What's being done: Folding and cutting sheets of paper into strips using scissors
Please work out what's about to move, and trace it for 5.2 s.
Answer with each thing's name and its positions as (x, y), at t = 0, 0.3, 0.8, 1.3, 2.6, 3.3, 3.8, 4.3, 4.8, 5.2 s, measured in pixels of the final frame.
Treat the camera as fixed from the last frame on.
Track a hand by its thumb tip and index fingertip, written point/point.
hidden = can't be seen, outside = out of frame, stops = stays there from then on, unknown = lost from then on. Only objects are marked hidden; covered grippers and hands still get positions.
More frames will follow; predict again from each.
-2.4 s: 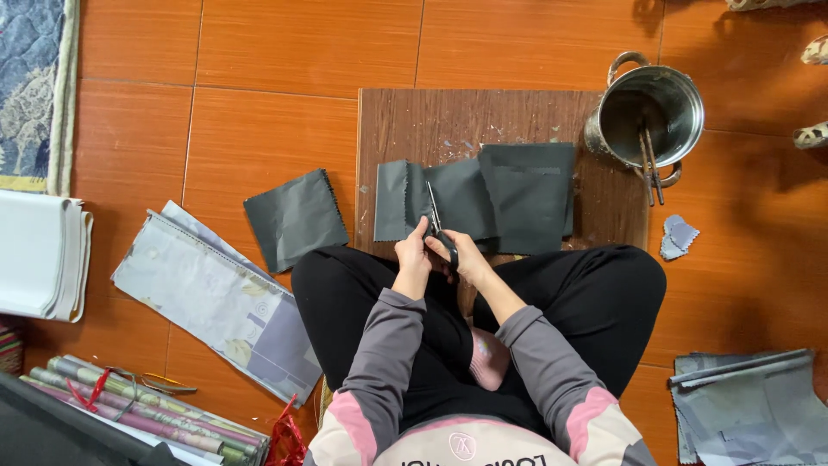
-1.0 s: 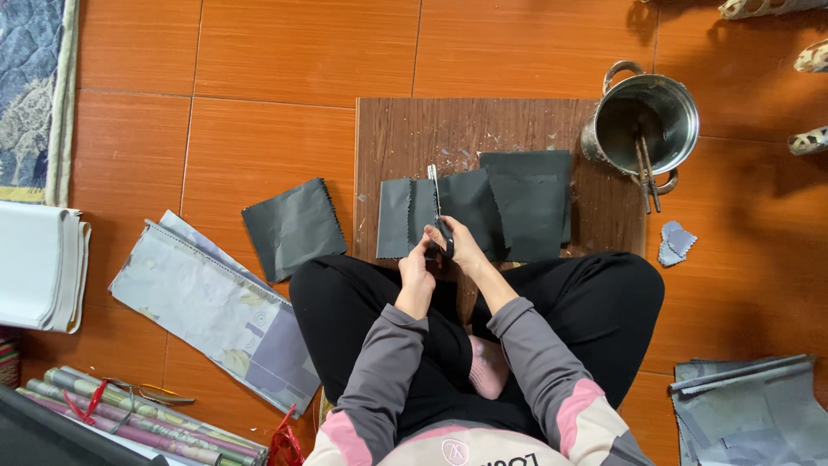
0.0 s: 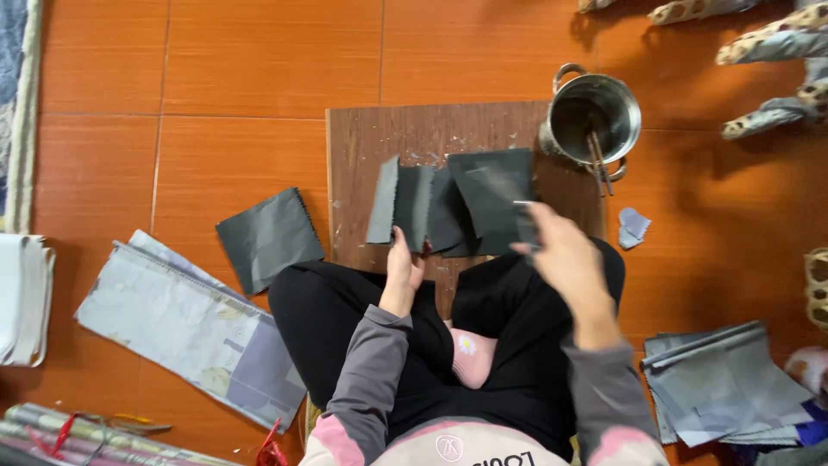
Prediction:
black-handled pinking scissors: (517, 214) (652, 325) (620, 331) stops
dark folded paper pieces: (417, 207) (439, 209) (441, 210) (439, 196) (464, 205) (465, 191) (429, 199) (442, 230) (493, 194) (493, 191)
dark square paper sheets: (269, 239) (269, 239) (269, 239) (269, 239) (269, 239) (269, 239) (269, 239) (271, 243) (251, 231) (391, 177)
left hand: (393, 221)/(412, 230) (446, 226)/(475, 227) (453, 231)/(489, 225) (407, 237)/(452, 245) (440, 217)/(428, 215) (441, 207)/(437, 196) (361, 205)/(357, 184) (260, 270)/(227, 272) (256, 261)/(236, 259) (379, 204)/(374, 196)
right hand: (511, 245)/(524, 210) (627, 336)/(655, 328) (497, 214)/(505, 196) (470, 201)/(472, 200) (490, 199)/(502, 193) (477, 189)/(504, 157) (460, 205)/(455, 199) (477, 221)/(478, 214) (488, 208)/(490, 217) (497, 230)/(498, 224)

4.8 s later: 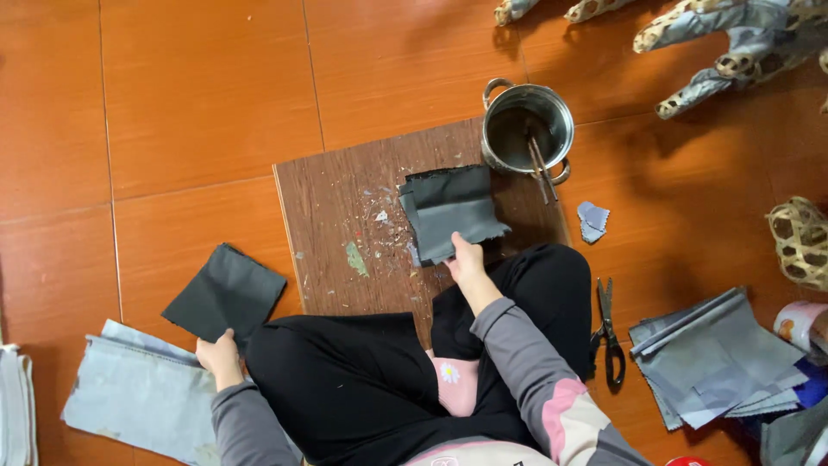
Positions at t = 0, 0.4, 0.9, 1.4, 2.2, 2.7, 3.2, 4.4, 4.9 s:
dark folded paper pieces: (453, 215) (450, 213) (438, 192) (450, 242) hidden hidden hidden hidden hidden
dark paper stack: (449, 179) (449, 179) (428, 178) hidden hidden hidden hidden hidden hidden
dark square paper sheets: (225, 296) (348, 219) (426, 260) (441, 199) (429, 203) (433, 213) (543, 240) (663, 256) hidden
left hand: (234, 327)/(213, 328) (337, 250)/(331, 243) (409, 267)/(407, 262) (436, 219)/(432, 216) (419, 210)/(413, 204) unknown
right hand: (451, 229)/(457, 236) (461, 250)/(463, 244) (479, 224)/(464, 186) (458, 193)/(455, 177) (462, 201)/(476, 188) (462, 223)/(455, 206) (599, 286)/(596, 268) (588, 234)/(586, 233) (504, 236)/(502, 225)

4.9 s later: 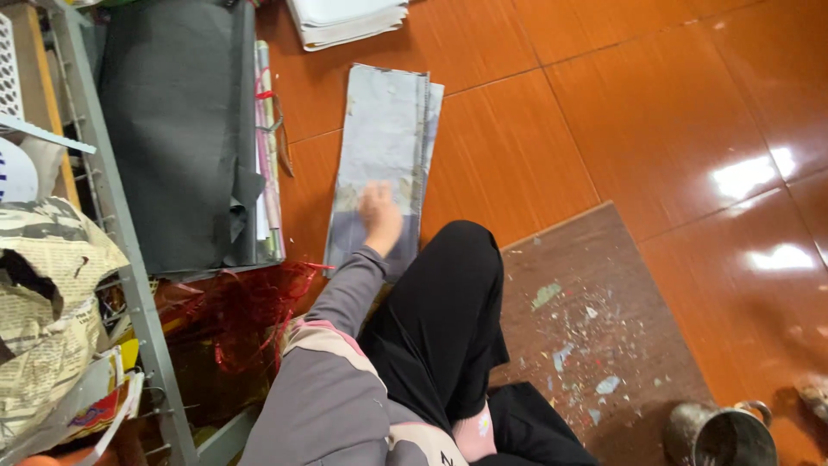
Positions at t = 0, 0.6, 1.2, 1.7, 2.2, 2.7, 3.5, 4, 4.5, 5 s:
grey floral patterned paper: (384, 168) (387, 171) (327, 171) (324, 172) (329, 168) stops
folded white paper sheet: hidden hidden outside outside outside outside outside outside outside (551, 252)
left hand: (389, 201)/(387, 185) (341, 188)/(339, 186) (313, 198)/(312, 172) (381, 222)/(376, 212) (233, 88)/(224, 67) (162, 21)/(157, 10) outside outside outside (533, 356)/(532, 361)
right hand: (616, 450)/(625, 446) (490, 286)/(487, 282) (494, 292)/(494, 285) (488, 305)/(494, 288) (390, 282)/(382, 262) (352, 262)/(324, 241) (353, 266)/(325, 246) (336, 286)/(320, 245) (324, 279)/(322, 245) (560, 298)/(578, 290)

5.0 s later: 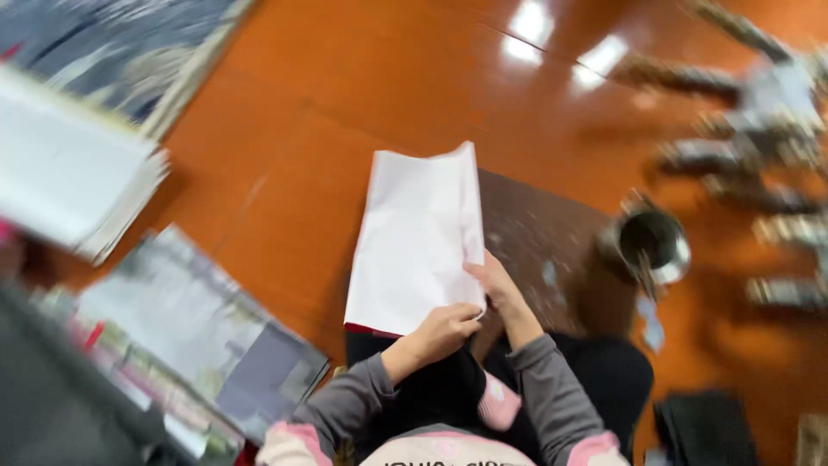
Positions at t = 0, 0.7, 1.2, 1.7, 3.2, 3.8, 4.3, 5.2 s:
folded white paper sheet: (417, 242) (492, 231) (495, 221) stops
left hand: (476, 323)/(480, 327) (449, 295)/(451, 285) (453, 276)/(452, 250) (471, 275)/(464, 249) (475, 285)/(461, 257) (458, 198)/(447, 175) (472, 212)/(461, 190) (485, 279)/(474, 249)
right hand: (453, 264)/(460, 243) (531, 296)/(544, 296) (533, 276)/(539, 274) (549, 287)/(555, 287) (528, 269)/(523, 266) (459, 294)/(468, 272) (460, 295)/(465, 273) (505, 165)/(519, 149)

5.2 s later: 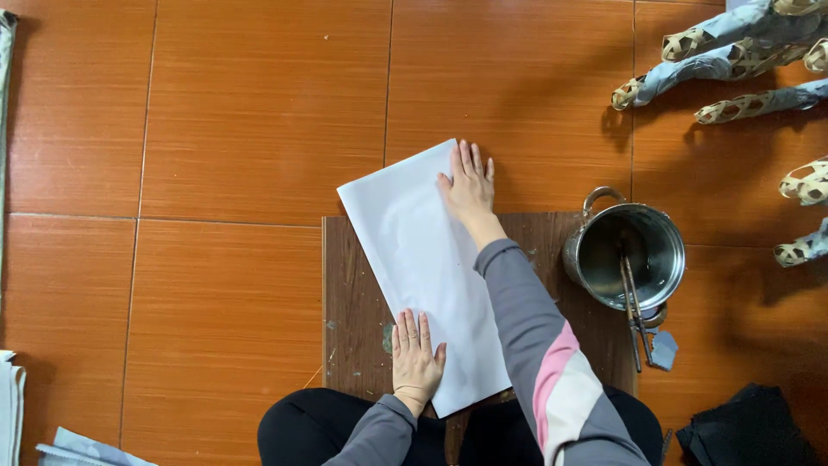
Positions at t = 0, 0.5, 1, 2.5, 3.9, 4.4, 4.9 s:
black-handled pinking scissors: (665, 444) (665, 444) (665, 444) (665, 444) outside outside outside
folded white paper sheet: (424, 272) (424, 272) (456, 297) (422, 297) (452, 331) (470, 338) (485, 348)
left hand: (447, 344)/(422, 313) (446, 349)/(424, 320) (416, 317)/(400, 310) (397, 353)/(395, 348) (364, 365)/(353, 359) (371, 367)/(369, 355) (369, 368)/(361, 343)
right hand: (440, 176)/(455, 146) (516, 332)/(546, 315) (433, 445)/(448, 389) outside outside outside outside

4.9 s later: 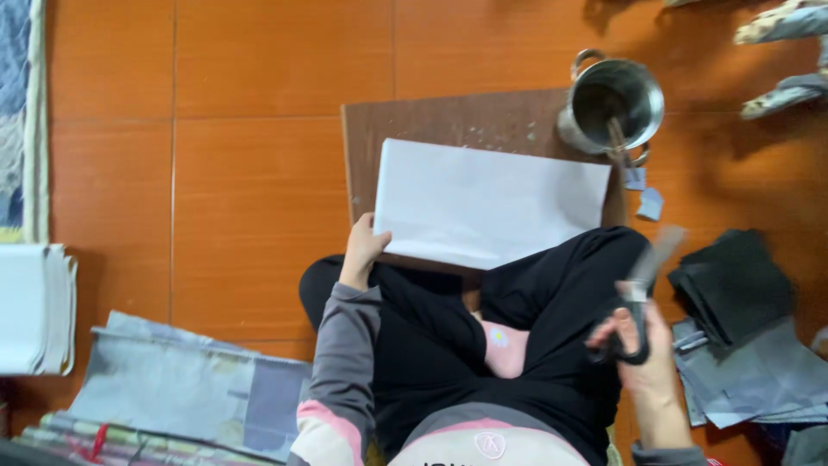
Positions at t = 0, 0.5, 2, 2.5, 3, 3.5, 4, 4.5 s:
black-handled pinking scissors: (638, 295) (442, 321) (412, 259) (412, 246) (412, 222) (411, 204) (409, 187) (407, 194)
left hand: (389, 234)/(380, 217) (392, 235)/(381, 211) (392, 232)/(374, 205) (392, 226)/(377, 197) (390, 227)/(375, 202) (390, 227)/(375, 202) (392, 232)/(381, 206) (377, 223)/(366, 193)
right hand: (614, 312)/(619, 288) (447, 323)/(435, 322) (397, 265)/(398, 275) (397, 243)/(400, 257) (401, 218)/(411, 212) (388, 201)/(403, 189) (386, 189)/(407, 172) (387, 203)/(406, 179)

